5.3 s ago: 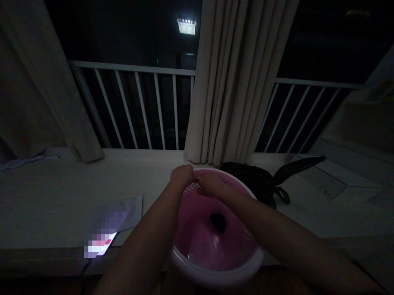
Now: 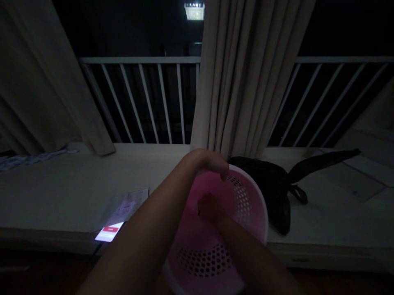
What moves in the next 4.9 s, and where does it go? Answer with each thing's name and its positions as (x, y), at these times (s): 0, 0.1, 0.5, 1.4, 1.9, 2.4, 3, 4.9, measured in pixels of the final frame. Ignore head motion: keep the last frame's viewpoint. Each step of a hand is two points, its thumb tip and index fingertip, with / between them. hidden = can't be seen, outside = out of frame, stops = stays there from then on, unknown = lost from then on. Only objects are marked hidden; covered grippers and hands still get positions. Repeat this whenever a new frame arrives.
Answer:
pink perforated plastic wastebasket: (214, 228) (216, 228) (216, 232) (213, 232) (209, 231) (198, 216) (211, 212) (204, 212)
small black scrubbing pad: hidden (198, 212) (197, 215) (193, 212) (192, 211) (193, 208) (194, 205) hidden
left hand: (226, 181)/(224, 177) (226, 180)/(225, 177) (224, 183)/(227, 179) (223, 191)/(237, 190) (213, 185)/(230, 183) (201, 175)/(220, 168) (221, 174)/(229, 174) (211, 217)/(233, 204)

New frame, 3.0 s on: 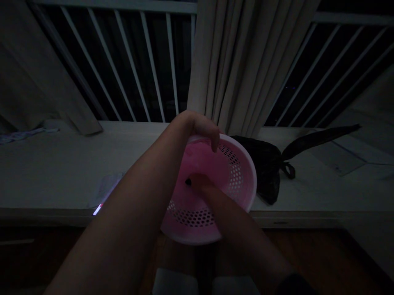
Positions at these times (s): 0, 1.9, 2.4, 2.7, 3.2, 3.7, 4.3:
pink perforated plastic wastebasket: (206, 187) (199, 187) (205, 199) (204, 187) (206, 183) stops
left hand: (217, 150)/(226, 151) (206, 192)/(228, 179) (206, 162)/(229, 148) (204, 139)/(212, 136) (206, 139)/(208, 138) (207, 141)/(207, 138) (214, 141)/(211, 140)

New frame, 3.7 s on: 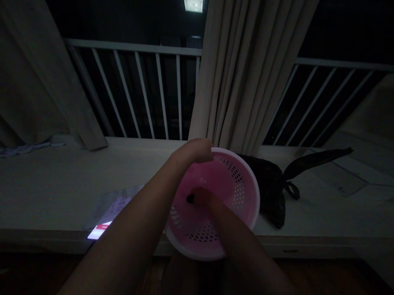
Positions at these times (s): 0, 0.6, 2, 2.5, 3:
pink perforated plastic wastebasket: (211, 203) (213, 205) (214, 211) (202, 210) (204, 216)
small black scrubbing pad: (191, 198) (189, 198) (189, 197) (197, 204) (207, 207)
left hand: (212, 160)/(211, 157) (218, 161)/(215, 159) (220, 166)/(216, 164) (186, 166)/(187, 167) (181, 165)/(183, 168)
right hand: (190, 200)/(193, 196) (187, 200)/(190, 196) (186, 200)/(184, 199) (196, 211)/(201, 208) (210, 211)/(209, 207)

